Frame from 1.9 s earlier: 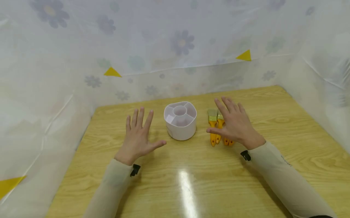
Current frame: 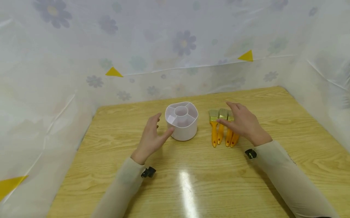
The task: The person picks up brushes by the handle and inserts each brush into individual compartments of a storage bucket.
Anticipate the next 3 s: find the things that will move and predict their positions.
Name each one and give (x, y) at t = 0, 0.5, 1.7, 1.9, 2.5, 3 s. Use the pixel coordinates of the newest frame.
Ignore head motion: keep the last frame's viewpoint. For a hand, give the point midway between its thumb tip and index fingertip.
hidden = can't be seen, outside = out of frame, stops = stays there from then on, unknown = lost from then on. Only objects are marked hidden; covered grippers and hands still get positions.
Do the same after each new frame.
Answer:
left hand: (168, 121) (172, 117) (171, 114) stops
right hand: (224, 111) (226, 111) (236, 116) (236, 119) (233, 120) (236, 123)

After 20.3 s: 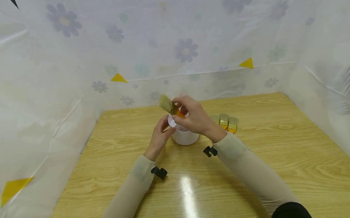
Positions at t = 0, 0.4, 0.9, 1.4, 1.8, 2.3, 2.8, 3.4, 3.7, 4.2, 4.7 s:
paintbrush with orange handle: (179, 113) (180, 115) (180, 117) (181, 122) (182, 124) (182, 125) stops
right hand: (174, 110) (175, 111) (176, 114) (176, 118) (177, 120) (177, 123) stops

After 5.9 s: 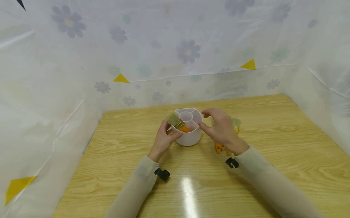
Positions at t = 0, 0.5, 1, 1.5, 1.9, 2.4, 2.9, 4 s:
right hand: (202, 119) (210, 118) (217, 116) (224, 114) (224, 114) (228, 111) (231, 110) (232, 115)

